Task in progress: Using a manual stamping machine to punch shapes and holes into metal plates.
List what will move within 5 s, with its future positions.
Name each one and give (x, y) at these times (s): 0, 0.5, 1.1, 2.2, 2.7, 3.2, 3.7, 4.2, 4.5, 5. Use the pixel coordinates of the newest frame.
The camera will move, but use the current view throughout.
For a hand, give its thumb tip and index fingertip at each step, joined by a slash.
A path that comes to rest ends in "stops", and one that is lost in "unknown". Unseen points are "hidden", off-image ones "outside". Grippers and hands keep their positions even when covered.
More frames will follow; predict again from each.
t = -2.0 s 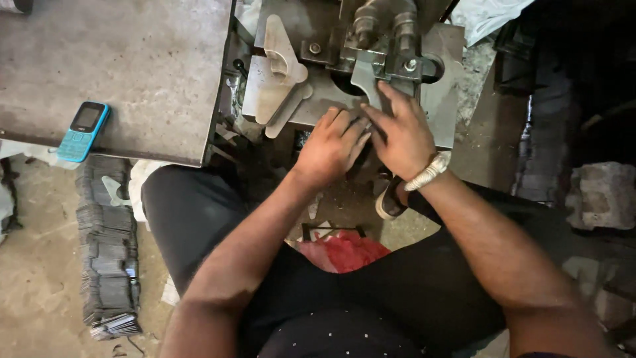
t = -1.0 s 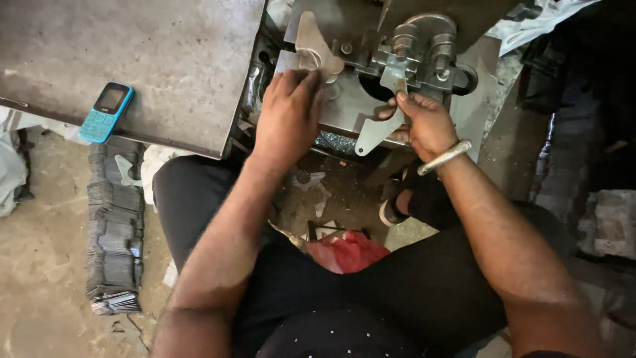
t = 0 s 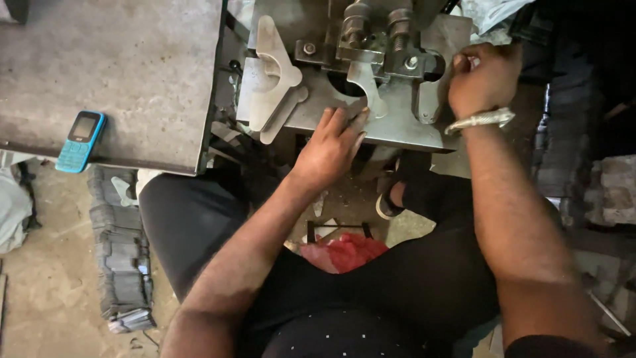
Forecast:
flat notched metal plate: (373, 99) (365, 95) (365, 112) (419, 111) (454, 78) (445, 75) (445, 75) (445, 75) (445, 75) hidden
flat notched metal plate: (285, 76) (285, 76) (277, 80) (332, 107) (370, 106) (360, 106) (355, 120) (359, 110) (360, 108) (460, 81)
flat notched metal plate: hidden hidden hidden (283, 79) (283, 79) (283, 79) (283, 79) (283, 72) (338, 105) (375, 98)
left hand: (360, 139)/(366, 111) (358, 146)/(361, 119) (277, 111)/(263, 85) (327, 132)/(333, 105) (363, 141)/(368, 115) (361, 144)/(365, 118) (287, 105)/(272, 82) (278, 107)/(273, 81) (324, 137)/(326, 113) (370, 135)/(370, 108)
right hand: (460, 60)/(468, 55) (372, 135)/(358, 104) (367, 96)/(359, 106) (427, 102)/(421, 104) (461, 60)/(464, 57) (392, 126)/(380, 103) (362, 112)/(356, 122) (373, 89)/(364, 100) (375, 97)/(366, 103) (477, 67)/(476, 69)

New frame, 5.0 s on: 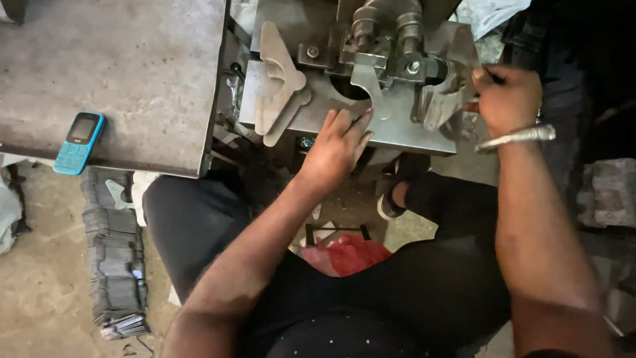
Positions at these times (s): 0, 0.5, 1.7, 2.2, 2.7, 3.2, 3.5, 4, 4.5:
flat notched metal plate: (461, 82) (446, 62) (446, 62) (446, 62) hidden hidden hidden hidden hidden
flat notched metal plate: (376, 99) (377, 98) (366, 109) (374, 114) (460, 73) (444, 70) stops
flat notched metal plate: (290, 80) (290, 80) (285, 79) (365, 101) (380, 100) (372, 102) (363, 96) (369, 108) (365, 103)
left hand: (370, 136)/(370, 109) (368, 140)/(371, 111) (274, 115)/(273, 86) (344, 144)/(352, 117) (368, 138)/(373, 107) (362, 138)/(367, 109) (355, 141)/(354, 117) (285, 111)/(272, 86) (286, 106)/(283, 80)
right hand: (475, 68)/(473, 70) (451, 75)/(458, 65) (371, 89)/(363, 101) (383, 106)/(381, 112) (463, 63)/(465, 59) (414, 103)/(411, 82) (367, 128)/(355, 105) (372, 93)/(363, 103) (370, 90)/(360, 99)

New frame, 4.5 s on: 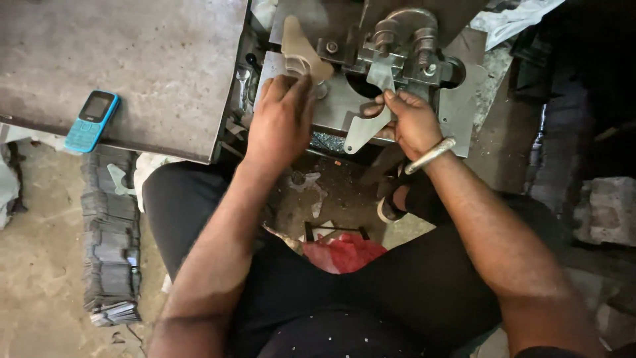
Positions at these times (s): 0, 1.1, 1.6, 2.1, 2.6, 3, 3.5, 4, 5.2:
flat notched metal plate: (386, 104) (474, 75) (474, 75) (474, 75) (474, 75) (474, 75) hidden hidden hidden
flat notched metal plate: (315, 66) (395, 99) (385, 97) (392, 113) (386, 110) (394, 120) (472, 73) stops
flat notched metal plate: hidden (308, 73) (308, 73) (308, 73) (313, 75) (380, 103) (387, 101) (390, 102) (384, 107)
left hand: (309, 102)/(307, 75) (382, 135)/(387, 107) (378, 138)/(381, 118) (310, 110)/(298, 84) (302, 107)/(303, 81) (364, 138)/(371, 113) (379, 138)/(383, 112) (382, 139)/(387, 111) (304, 104)/(301, 81)
right hand: (390, 92)/(380, 101) (484, 59)/(493, 53) (391, 133)/(378, 104) (396, 100)/(387, 110) (389, 94)/(380, 103) (403, 103)/(401, 104) (487, 63)/(489, 57) (433, 107)/(431, 87) (388, 90)/(379, 99)

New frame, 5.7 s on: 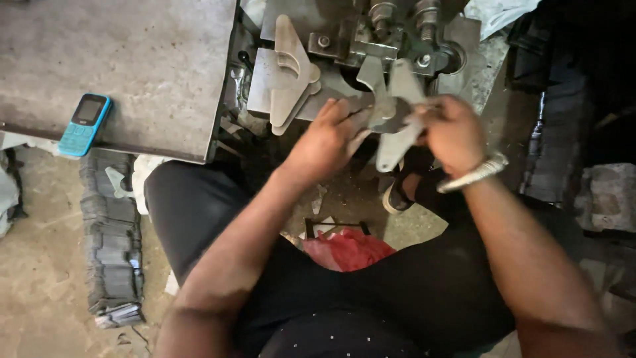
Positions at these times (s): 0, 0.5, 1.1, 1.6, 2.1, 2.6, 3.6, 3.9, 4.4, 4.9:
flat notched metal plate: (414, 114) (477, 71) (477, 71) (477, 71) (477, 71) (477, 71) hidden hidden hidden hidden
flat notched metal plate: (380, 97) (391, 98) (386, 94) (389, 114) (385, 105) (412, 114) (477, 69) stops
flat notched metal plate: (302, 73) (302, 73) (302, 73) (302, 73) (309, 70) (384, 102) (387, 90) (373, 114) (388, 102) (385, 103)
flat notched metal plate: hidden hidden hidden hidden hidden (308, 72) (308, 72) (308, 72) (308, 72) (325, 79)
left hand: (363, 137)/(371, 112) (379, 136)/(382, 107) (376, 139)/(382, 113) (309, 107)/(298, 80) (302, 105)/(299, 79) (367, 137)/(375, 111) (381, 136)/(382, 108) (372, 136)/(369, 117) (309, 108)/(298, 83) (324, 111)/(323, 88)
right hand: (418, 109)/(417, 108) (485, 57)/(493, 53) (393, 129)/(387, 94) (392, 104)/(382, 113) (391, 89)/(380, 98) (420, 108)/(416, 109) (403, 124)/(392, 97) (384, 135)/(375, 113) (391, 83)/(382, 93) (389, 88)/(379, 96)

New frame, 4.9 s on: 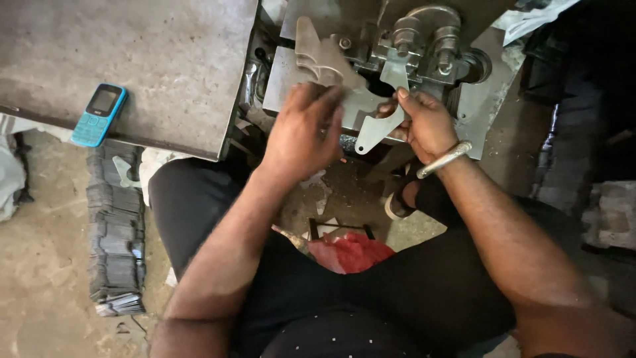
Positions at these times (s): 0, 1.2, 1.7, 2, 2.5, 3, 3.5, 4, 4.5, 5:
flat notched metal plate: (399, 106) (498, 72) (498, 72) (498, 72) (498, 72) (498, 72) hidden hidden hidden hidden
flat notched metal plate: (341, 80) (405, 98) (379, 133) (403, 108) (398, 104) (446, 111) (501, 72) stops
flat notched metal plate: hidden (324, 71) (324, 71) (324, 71) (325, 66) (404, 98) (415, 98) (407, 95) (399, 122) (403, 104)
left hand: (337, 113)/(338, 88) (391, 138)/(396, 108) (375, 142)/(370, 113) (322, 105)/(309, 76) (319, 104)/(315, 77) (384, 138)/(391, 109) (393, 138)/(398, 107) (392, 141)/(397, 109) (337, 108)/(324, 75) (322, 113)/(315, 86)
right hand: (402, 91)/(392, 99) (432, 112)/(432, 93) (397, 146)/(389, 130) (407, 95)/(396, 104) (401, 89)/(391, 97) (452, 109)/(449, 107) (511, 56)/(516, 53) (420, 123)/(416, 98) (399, 116)/(390, 121) (404, 88)/(395, 95)

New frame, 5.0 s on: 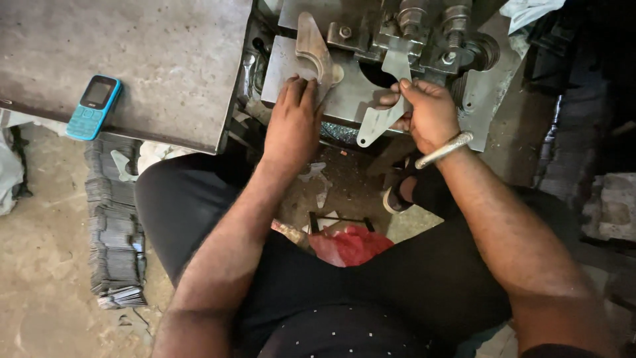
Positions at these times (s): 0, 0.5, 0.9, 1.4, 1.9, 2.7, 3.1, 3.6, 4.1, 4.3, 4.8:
flat notched metal plate: (401, 97) (409, 108) (509, 77) (505, 58) (505, 58) (505, 58) (505, 58) hidden hidden hidden hidden
flat notched metal plate: (325, 70) (390, 92) (406, 91) (405, 88) (385, 123) (400, 98) (406, 104) (513, 70) (506, 57) stops
flat notched metal plate: hidden (324, 70) (324, 70) (324, 70) (324, 70) (326, 64) (392, 89) (410, 90) (405, 89) (403, 82) (402, 105)
left hand: (320, 108)/(312, 80) (364, 127)/(373, 101) (395, 127)/(400, 103) (389, 128)/(396, 100) (376, 130)/(370, 113) (316, 100)/(313, 74) (369, 127)/(378, 100) (394, 128)/(400, 98) (390, 127)/(397, 98) (388, 132)/(394, 104) (323, 105)/(312, 74)
right hand: (403, 81)/(394, 89) (415, 96)/(411, 97) (519, 64)/(516, 65) (498, 70)/(506, 57) (398, 135)/(388, 115) (404, 83)/(393, 91) (411, 98)/(407, 99) (524, 50)/(524, 46) (468, 81)/(471, 68) (406, 119)/(399, 90) (402, 96)/(394, 103)

